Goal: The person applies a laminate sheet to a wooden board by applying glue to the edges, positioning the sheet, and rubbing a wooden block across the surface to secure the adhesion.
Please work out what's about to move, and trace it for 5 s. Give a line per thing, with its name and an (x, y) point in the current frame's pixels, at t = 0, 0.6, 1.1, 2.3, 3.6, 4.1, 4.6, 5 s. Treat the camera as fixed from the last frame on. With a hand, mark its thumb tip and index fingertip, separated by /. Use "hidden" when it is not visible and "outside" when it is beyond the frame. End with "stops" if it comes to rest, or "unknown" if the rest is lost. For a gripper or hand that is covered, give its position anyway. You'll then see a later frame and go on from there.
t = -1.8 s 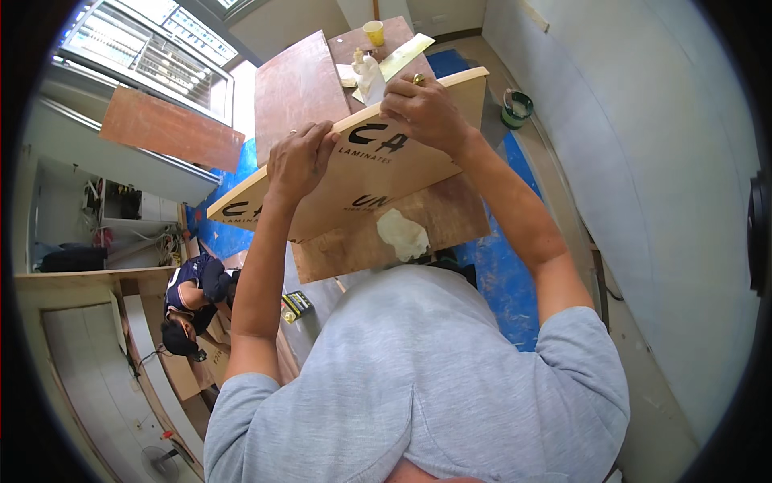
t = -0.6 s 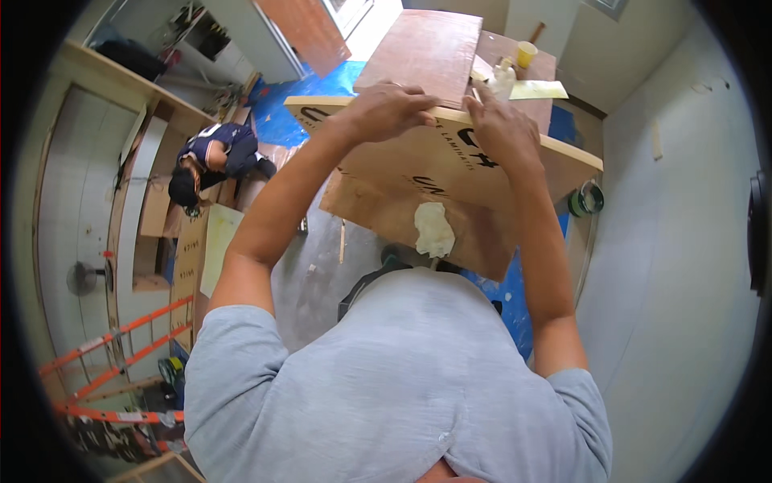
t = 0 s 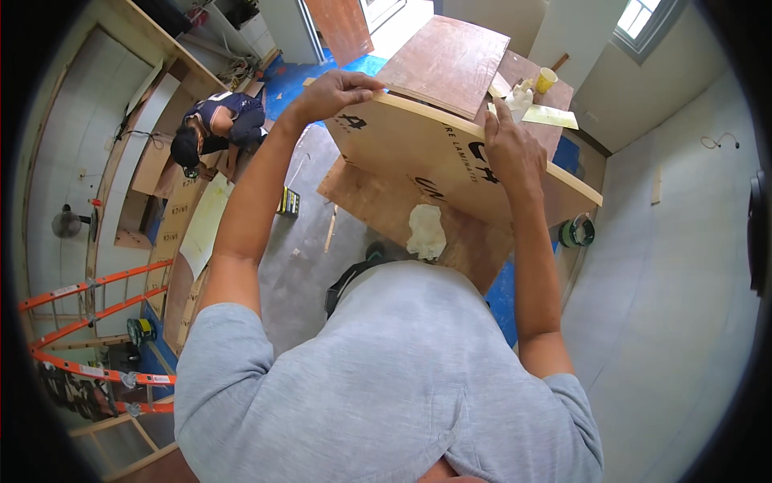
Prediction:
laminated plywood board: (437, 157) (438, 156) (439, 145) (445, 142) (445, 165) (444, 169) (445, 190) (453, 194)
left hand: (370, 99)/(381, 89) (383, 94)/(392, 83) (406, 69)/(413, 61) (416, 64)/(426, 61) (478, 125)/(471, 101) (454, 162)/(442, 148) (419, 192)/(444, 154) (348, 167)/(362, 121)
right hand: (492, 115)/(500, 105) (498, 103)/(504, 101) (506, 82)/(511, 81) (504, 88)/(513, 79) (477, 156)/(496, 126) (472, 167)/(491, 135) (488, 225)/(510, 176) (529, 254)/(559, 203)

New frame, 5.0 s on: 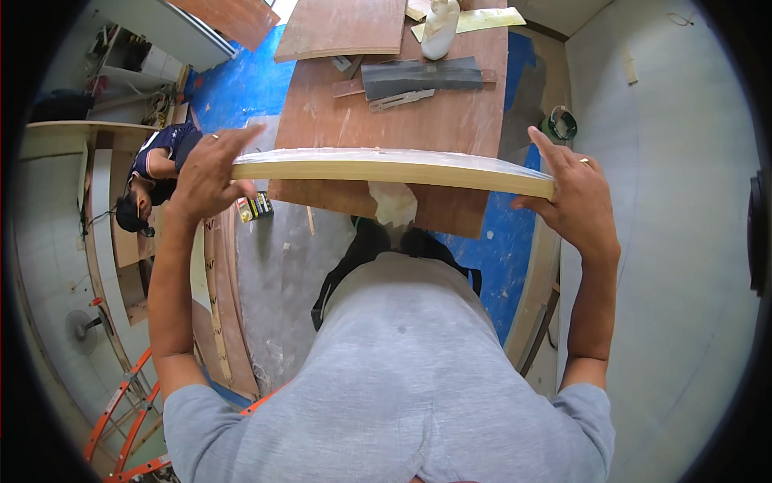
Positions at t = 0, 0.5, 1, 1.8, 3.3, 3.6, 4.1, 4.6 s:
laminated plywood board: (392, 165) (395, 151) (431, 164) (401, 129) (385, 180) (384, 96) (369, 103) (361, 100)
left hand: (259, 188)/(257, 122) (223, 145)/(223, 128) (207, 156)/(214, 146) (224, 120)/(236, 101) (200, 146)/(219, 129) (205, 79)/(223, 74) (213, 110)/(217, 100) (225, 120)/(227, 109)
right hand: (515, 202)/(535, 128) (583, 231)/(606, 147) (590, 201)/(586, 175) (581, 148)/(567, 136) (536, 172)/(521, 137) (537, 78)/(545, 55) (487, 122)/(495, 100) (471, 124)/(476, 106)

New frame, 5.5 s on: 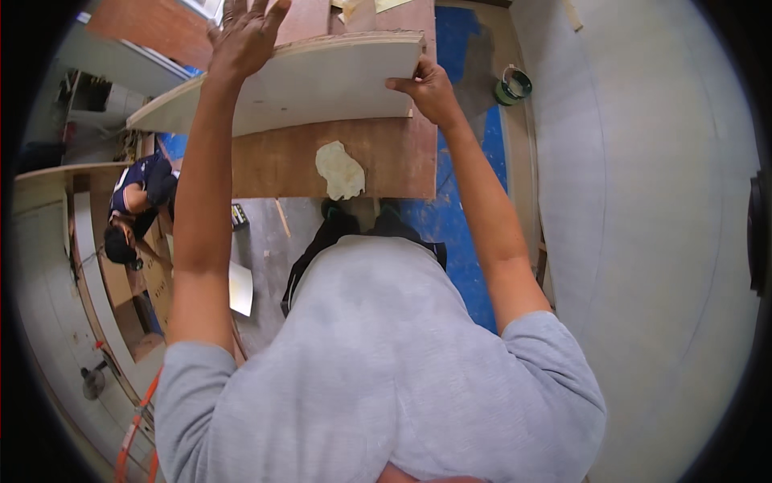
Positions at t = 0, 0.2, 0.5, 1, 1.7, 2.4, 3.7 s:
laminated plywood board: (302, 87) (292, 84) (296, 84) (262, 89) (244, 120) (257, 104) (290, 87)
metal utility knife: (333, 78) (333, 78) (333, 78) (333, 78) (333, 78) (339, 77) (96, 164)
left hand: (281, 4)/outside (283, 5)/outside (283, 19)/outside (209, 38)/(208, 26) (112, 120)/(113, 117) (304, 92)/(313, 86) (107, 191)/(122, 179)
right hand: (389, 90)/(392, 70) (387, 84)/(388, 57) (392, 32)/(403, 2) (380, 76)/(376, 55) (355, 87)/(361, 61) (352, 86)/(358, 64) (353, 47)/(347, 38)

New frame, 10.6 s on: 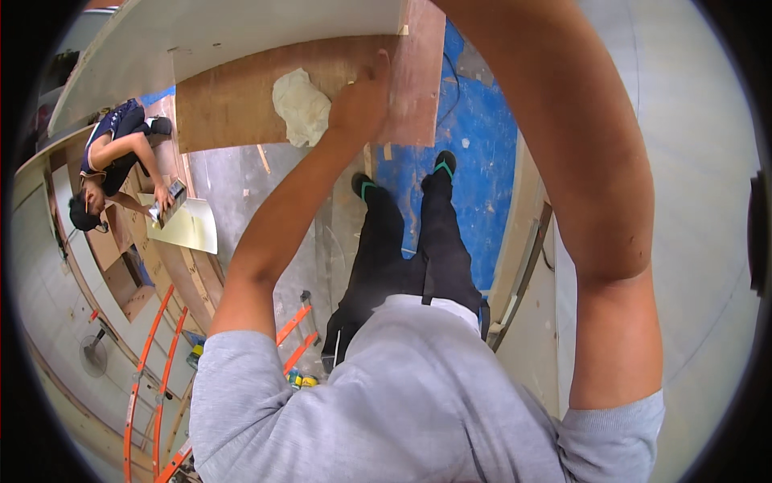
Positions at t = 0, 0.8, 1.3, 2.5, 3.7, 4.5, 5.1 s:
laminated plywood board: hidden hidden hidden (187, 42) outside hidden hidden
left hand: (379, 94)/(381, 53) (385, 71)/(390, 38) (380, 83)/(386, 51) (249, 24)/outside unknown

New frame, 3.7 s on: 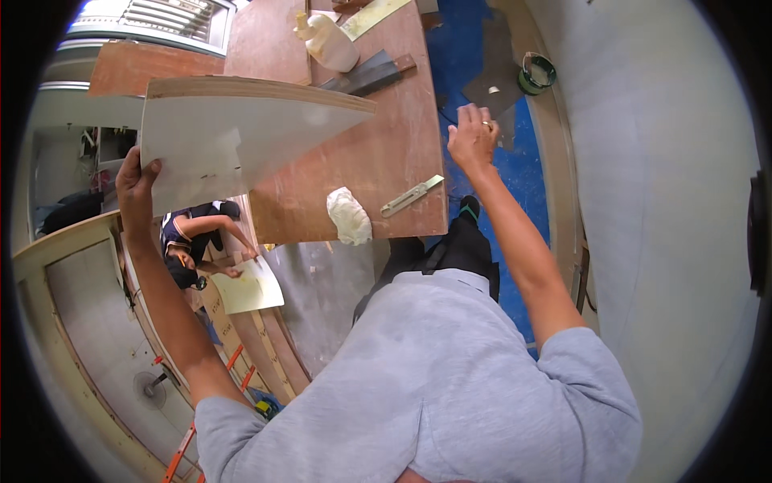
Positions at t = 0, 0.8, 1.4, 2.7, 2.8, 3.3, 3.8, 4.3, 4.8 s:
laminated plywood board: (235, 135) (117, 122) (134, 165) (148, 164) (170, 164) (202, 158) (208, 150) (285, 107) (279, 155)
left hand: (156, 160)/(157, 150) (84, 162)/(90, 155) (127, 179)/(130, 150) (144, 214)/(141, 199) (152, 210)/(151, 194) (177, 201)/(174, 189) (170, 214)/(167, 194) (198, 101)/(195, 79) (339, 81)/(330, 72)
right hand: (447, 127)/(456, 108) (143, 59)/outside unknown

